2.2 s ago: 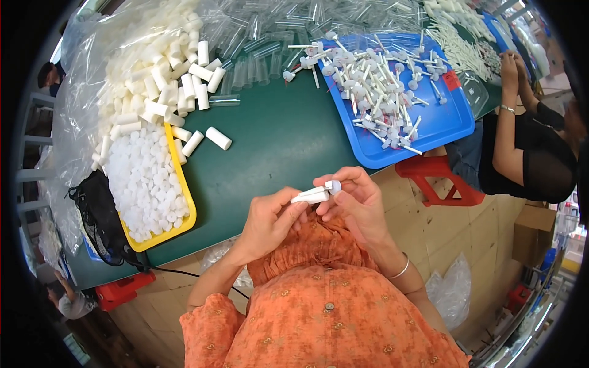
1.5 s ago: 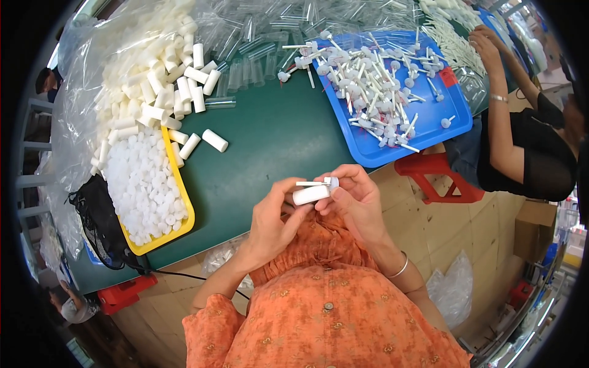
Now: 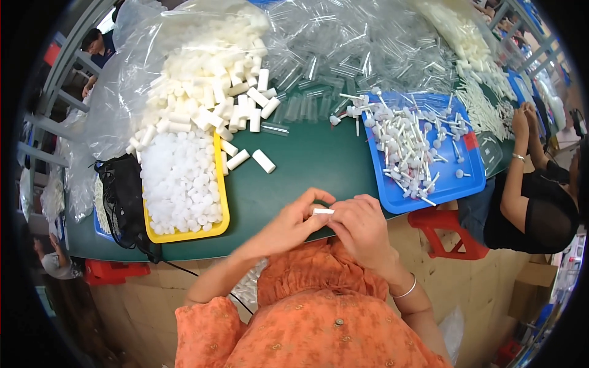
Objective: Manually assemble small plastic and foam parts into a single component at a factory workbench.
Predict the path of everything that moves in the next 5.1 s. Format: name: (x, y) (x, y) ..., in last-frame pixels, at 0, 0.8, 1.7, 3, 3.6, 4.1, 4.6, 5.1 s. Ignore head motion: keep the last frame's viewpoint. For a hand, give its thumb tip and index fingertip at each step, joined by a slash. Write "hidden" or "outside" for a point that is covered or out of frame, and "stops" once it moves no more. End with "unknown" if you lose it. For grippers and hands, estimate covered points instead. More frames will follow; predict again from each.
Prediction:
white foam cylinder: (324, 213) (358, 220) (334, 252) (345, 246) (339, 259) (332, 259) hidden hidden
plastic cap with white stick: hidden (377, 225) (343, 251) (345, 232) (339, 243) (335, 243) hidden hidden
clear plastic tube: (274, 129) (336, 222) hidden hidden hidden hidden hidden hidden
plastic cap with white stick: (335, 120) (335, 120) (335, 120) (335, 120) (335, 120) (335, 120) (351, 145) (370, 179)
left hand: (318, 211)/(325, 203) (334, 227)/(340, 211) (329, 251)/(335, 250) (338, 234)/(348, 234) (330, 243)/(345, 243) (326, 242)/(338, 248) (252, 282)/(245, 268) (269, 169)/(277, 158)
right hand: (331, 226)/(333, 216) (363, 227)/(361, 214) (345, 257)/(347, 249) (351, 243)/(336, 251) (346, 275)/(353, 240) (328, 271)/(335, 237) (343, 127)/(332, 118) (369, 183)/(371, 165)

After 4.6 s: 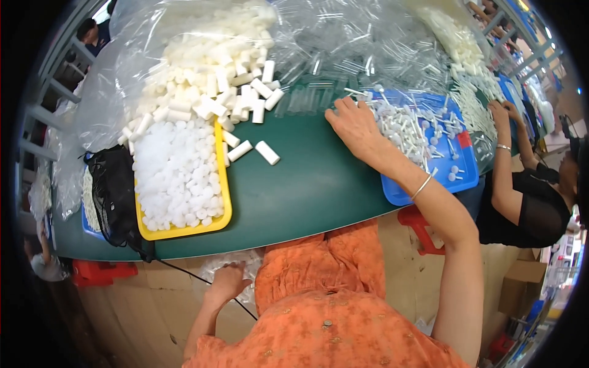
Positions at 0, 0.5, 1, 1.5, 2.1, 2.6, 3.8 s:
white foam cylinder: (267, 153) (278, 157) (339, 214) (337, 216) (336, 205) (360, 222) (337, 239)
plastic cap with white stick: (355, 139) (376, 172) (360, 203) (351, 216) (366, 222) (379, 227) (353, 239)
left hand: (249, 281)/(241, 267) (271, 163)/(280, 152) (334, 219)/(338, 209) (324, 222)/(336, 207) (305, 134)/(306, 130) (314, 140)/(307, 132) (340, 248)/(344, 237)
right hand: (343, 124)/(332, 114) (373, 177)/(375, 159) (361, 209)/(352, 196) (348, 225)/(344, 211) (336, 216)/(338, 205) (359, 228)/(361, 217) (354, 244)/(354, 235)

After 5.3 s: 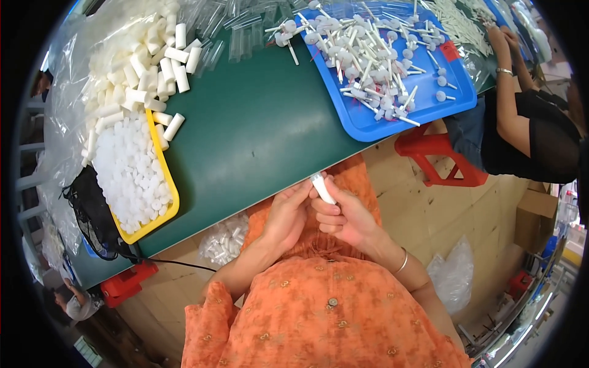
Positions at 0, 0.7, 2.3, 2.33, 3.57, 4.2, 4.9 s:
white foam cylinder: (324, 190) (315, 208) hidden hidden hidden hidden hidden
plastic cap with white stick: (317, 178) (309, 190) hidden hidden hidden hidden hidden
white foam cylinder: hidden hidden hidden hidden (289, 175) (289, 176) (280, 183)
plastic cap with white stick: hidden hidden (308, 26) (309, 26) (314, 161) (310, 175) hidden
clear plastic tube: hidden hidden hidden hidden (197, 64) (197, 64) (229, 109)
left hand: (307, 179)/(322, 176) (298, 193)/(314, 188) (193, 139)/(190, 136) (189, 112)/(186, 111) (282, 184)/(283, 162) (290, 183)/(291, 165) (222, 54)/(212, 54)
right hand: (331, 178)/(314, 195) (324, 205)/(319, 205) (307, 34)/(310, 24) (308, 37)/(309, 26) (323, 166)/(311, 151) (312, 187)/(309, 167) (295, 185)/(287, 175)

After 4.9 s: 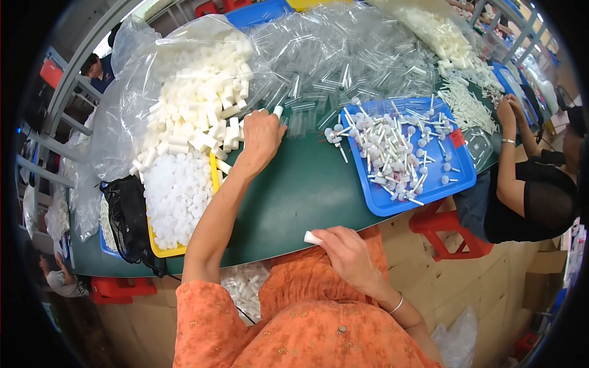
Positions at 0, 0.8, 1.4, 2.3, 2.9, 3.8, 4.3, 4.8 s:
white foam cylinder: (314, 238) (335, 231) (323, 251) (336, 255) (343, 252) (334, 268) (321, 269) hidden
plastic cap with white stick: hidden hidden (337, 248) (337, 243) (340, 239) (333, 253) (321, 254) hidden
clear plastic tube: (288, 176) (317, 231) hidden hidden hidden hidden hidden hidden
left hand: (281, 127)/(273, 125) (319, 239)/(327, 225) (318, 255)/(324, 244) (336, 250)/(340, 252) (334, 242)/(343, 239) (329, 257)/(341, 256) (317, 263)/(326, 261) (254, 294)/(253, 283)
right hand: (325, 242)/(320, 232) (349, 233)/(339, 224) (341, 249)/(339, 236) (341, 259)/(334, 257) (349, 244)/(338, 259) (336, 277)/(340, 249) (323, 279)/(326, 247) (337, 140)/(331, 135)

